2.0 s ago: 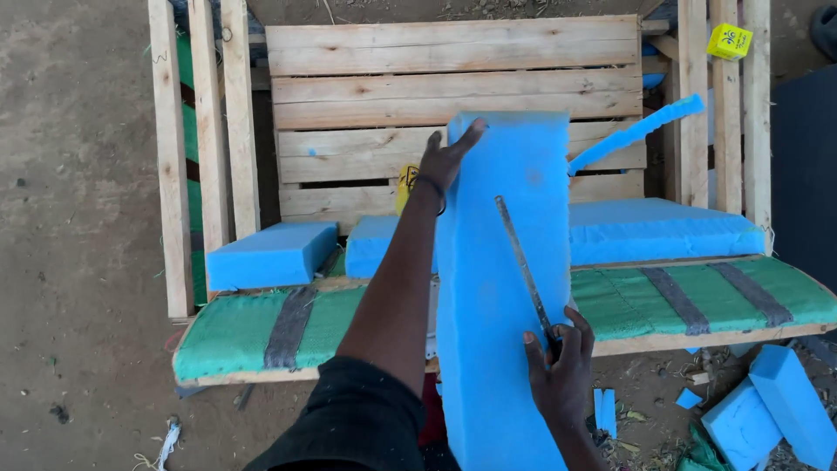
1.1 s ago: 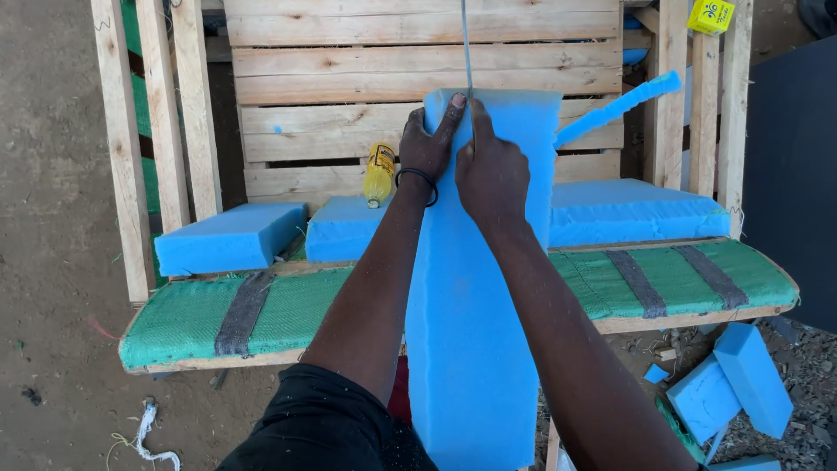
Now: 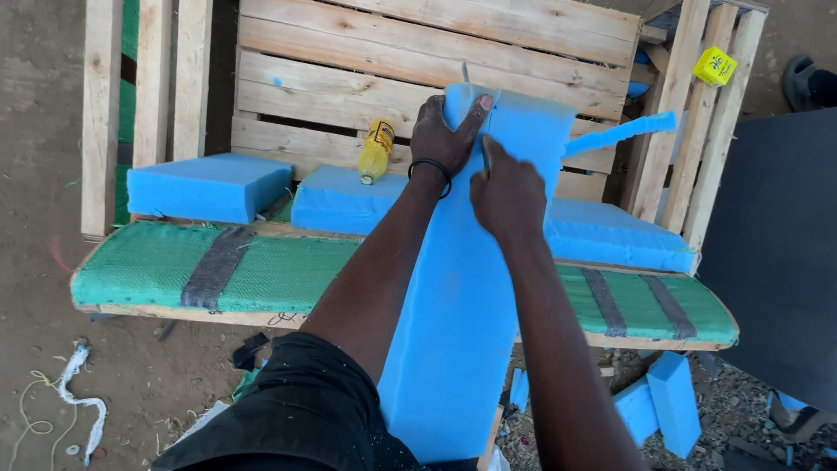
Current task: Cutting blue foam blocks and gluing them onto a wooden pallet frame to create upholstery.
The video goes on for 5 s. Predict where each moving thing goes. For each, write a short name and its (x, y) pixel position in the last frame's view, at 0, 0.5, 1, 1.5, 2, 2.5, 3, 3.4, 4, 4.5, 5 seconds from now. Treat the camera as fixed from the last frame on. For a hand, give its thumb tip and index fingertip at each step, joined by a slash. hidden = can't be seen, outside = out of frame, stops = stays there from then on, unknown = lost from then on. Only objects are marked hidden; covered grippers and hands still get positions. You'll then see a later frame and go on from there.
long wide blue foam block: (471, 275) (474, 276) (466, 266) (473, 267) (470, 263) (466, 265) (473, 272) (475, 253) (458, 243) (460, 254) (466, 266)
long thin knife: (477, 118) (473, 207) (469, 266) (472, 300) (466, 347) (459, 375) (453, 411) (445, 325) (445, 345) (444, 362) (442, 398)
left hand: (491, 105)/(452, 106) (482, 110)/(440, 108) (455, 193)/(412, 186) (453, 199)/(416, 195) (448, 204)/(407, 194) (444, 257)/(395, 252) (445, 254)/(398, 250) (447, 260)/(389, 235) (431, 280)/(393, 254) stops
right hand: (484, 182)/(486, 148) (479, 232)/(472, 199) (476, 308)/(474, 271) (476, 330)/(470, 292) (479, 380)/(469, 342) (463, 406)/(461, 365) (460, 454)/(450, 414) (446, 365)/(444, 332) (443, 314)/(441, 289) (452, 398)/(447, 363) (449, 456)/(448, 413)

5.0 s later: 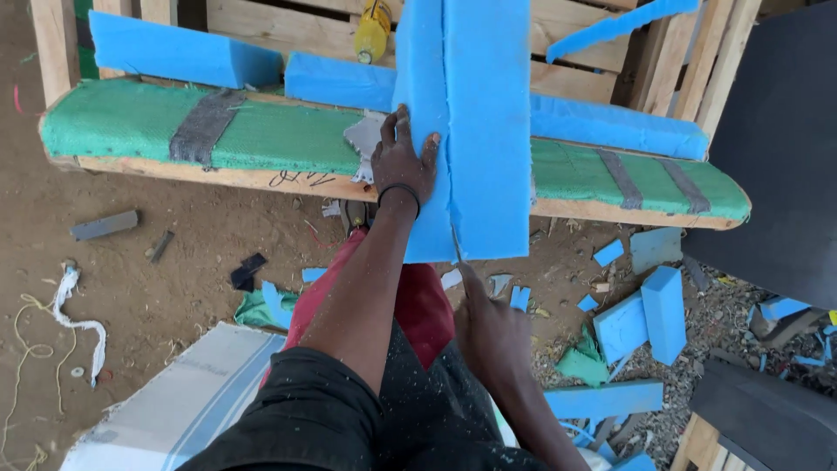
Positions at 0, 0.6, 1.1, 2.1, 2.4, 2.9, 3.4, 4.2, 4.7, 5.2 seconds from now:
long wide blue foam block: (479, 118) (480, 122) (491, 119) (670, 84) (494, 63) outside outside outside outside outside
narrow blue foam strip: hidden hidden (429, 128) (169, 127) (167, 289) (171, 358) (171, 358) hidden hidden hidden
long thin knife: (456, 246) (570, 349) (653, 426) (807, 234) (720, 176) (574, 147) (476, 126) (419, 135) (410, 6) outside
left hand: (435, 133)/(401, 106) (434, 130)/(402, 113) (434, 127)/(404, 106) (164, 206)/(126, 138) (215, 238)/(206, 252) (37, 197)/(68, 149) outside outside outside outside
right hand: (465, 300)/(463, 260) (449, 290)/(449, 257) (645, 423)/(647, 424) (696, 285)/(680, 251) (599, 270)/(586, 227) (271, 313)/(319, 229) (449, 207)/(465, 196) (434, 189)/(450, 213) (415, 77)/(418, 81) (395, 13)/(430, 19)

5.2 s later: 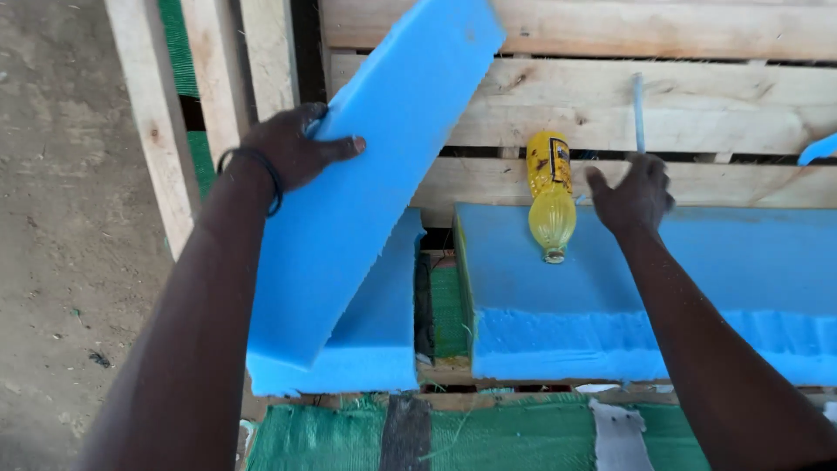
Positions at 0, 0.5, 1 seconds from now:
long wide blue foam block: (366, 170) (349, 116) (349, 116)
yellow plastic glue bottle: (551, 195) (566, 183) (578, 175)
short blue foam block: (360, 321) (364, 280) (353, 293)
left hand: (359, 146)/(322, 108) (402, 285)/(365, 217) (409, 385)/(371, 289)
right hand: (587, 170)/(635, 161) (553, 168)/(556, 171) (524, 202)/(554, 161)

